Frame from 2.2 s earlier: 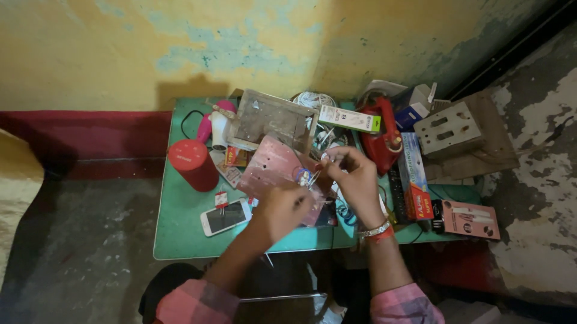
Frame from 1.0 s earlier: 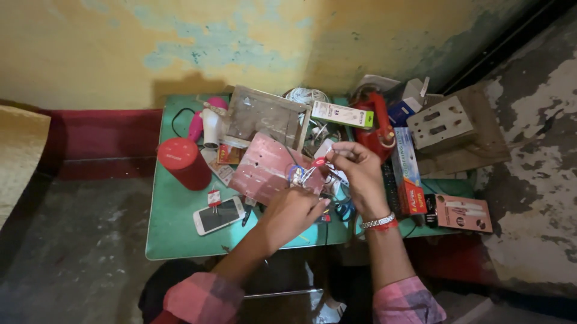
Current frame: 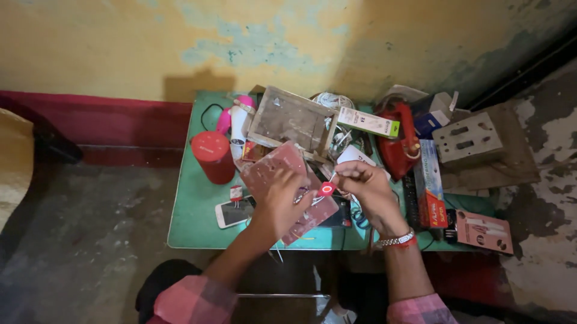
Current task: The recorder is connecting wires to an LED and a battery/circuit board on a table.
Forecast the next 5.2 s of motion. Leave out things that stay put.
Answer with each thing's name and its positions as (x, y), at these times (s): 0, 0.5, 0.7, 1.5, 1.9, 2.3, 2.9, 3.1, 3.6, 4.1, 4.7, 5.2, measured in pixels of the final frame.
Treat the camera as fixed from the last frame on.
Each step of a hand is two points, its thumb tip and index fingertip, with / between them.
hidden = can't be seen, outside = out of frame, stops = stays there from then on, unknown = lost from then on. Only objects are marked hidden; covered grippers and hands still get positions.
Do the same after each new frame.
small red LED component with wires: (326, 189) (317, 188) (318, 192) (315, 195) stops
left hand: (313, 193)/(306, 184) (320, 193)/(316, 177) (314, 193)/(320, 175) (313, 186)/(317, 180) (312, 189)/(316, 181) (313, 188)/(316, 183) (304, 176)/(304, 173) (309, 179)/(307, 172) (306, 181)/(306, 172) (311, 186)/(308, 174) stops
right hand: (340, 182)/(337, 171) (325, 187)/(322, 175) (326, 189)/(323, 176) (320, 190)/(321, 177) (319, 191)/(320, 177) (319, 190)/(319, 176) (318, 190)/(317, 177) (319, 191)/(318, 178) (323, 186)/(322, 173) (317, 197)/(317, 183) (318, 191)/(321, 179) (315, 192)/(321, 178)

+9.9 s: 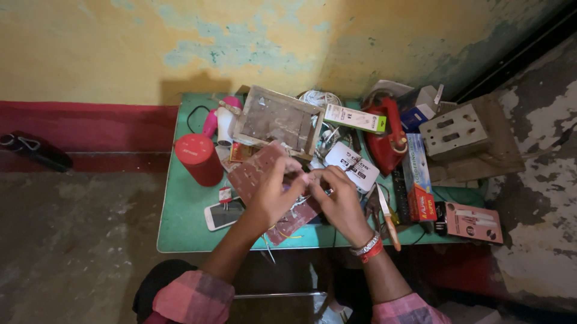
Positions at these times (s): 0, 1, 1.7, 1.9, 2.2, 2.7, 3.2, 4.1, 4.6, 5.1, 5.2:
left hand: (305, 179)/(298, 168) (298, 181)/(300, 175) (299, 186)/(297, 176) (299, 183)/(296, 175) (294, 184)/(294, 176) (294, 186)/(297, 177) (286, 181)/(295, 172) (300, 184)/(300, 180) (305, 184)/(306, 176) (303, 174)/(305, 170) (304, 174)/(305, 168)

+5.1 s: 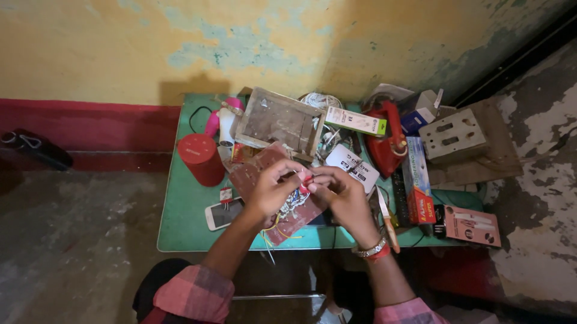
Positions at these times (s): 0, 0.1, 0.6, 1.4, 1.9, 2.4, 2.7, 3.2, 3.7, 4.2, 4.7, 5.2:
small red LED component with wires: (306, 187) (306, 186) (308, 190) (308, 191) (307, 191) (308, 190) (306, 192) (306, 192) (312, 193) stops
left hand: (304, 175)/(306, 171) (304, 175)/(306, 169) (306, 180)/(307, 172) (308, 182)/(309, 176) (307, 179)/(309, 174) (307, 181)/(310, 175) (310, 182)/(312, 178) (308, 183)/(310, 181) (311, 187)/(314, 185) (311, 196)/(310, 196) (314, 193)/(314, 191) (312, 189)/(313, 187)
right hand: (312, 187)/(312, 171) (312, 187)/(313, 174) (316, 183)/(315, 167) (316, 182)/(316, 176) (316, 182)/(315, 176) (317, 181)/(317, 176) (315, 184)/(316, 177) (312, 186)/(317, 180) (325, 192)/(312, 181) (326, 196)/(313, 188) (323, 192)/(321, 182) (322, 192)/(320, 181)

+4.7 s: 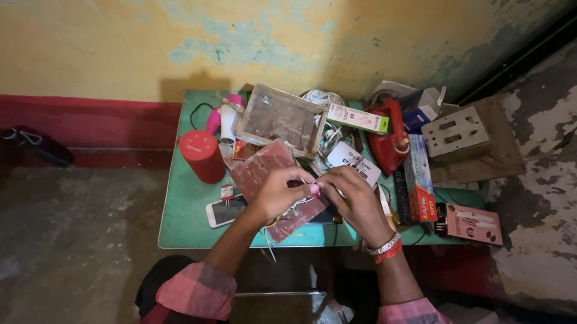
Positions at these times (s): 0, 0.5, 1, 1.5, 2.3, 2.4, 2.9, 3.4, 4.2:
right hand: (324, 189)/(323, 179) (324, 189)/(322, 178) (337, 181)/(332, 194) (333, 191)/(328, 177) (325, 189)/(327, 182) stops

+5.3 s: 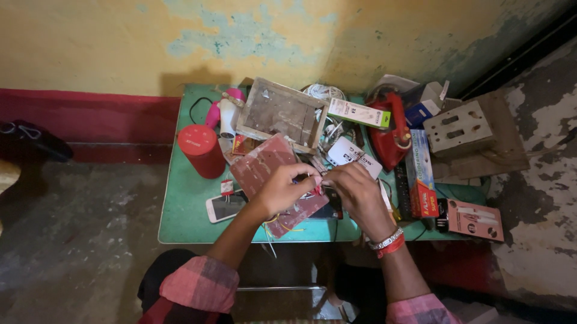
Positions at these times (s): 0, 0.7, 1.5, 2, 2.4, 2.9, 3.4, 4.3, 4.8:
right hand: (332, 186)/(329, 177) (331, 187)/(328, 182) (344, 176)/(344, 170) (329, 186)/(328, 177) (332, 189)/(328, 177) (330, 187)/(329, 180) (333, 184)/(327, 185) (334, 190)/(329, 180) (327, 185)/(327, 178)

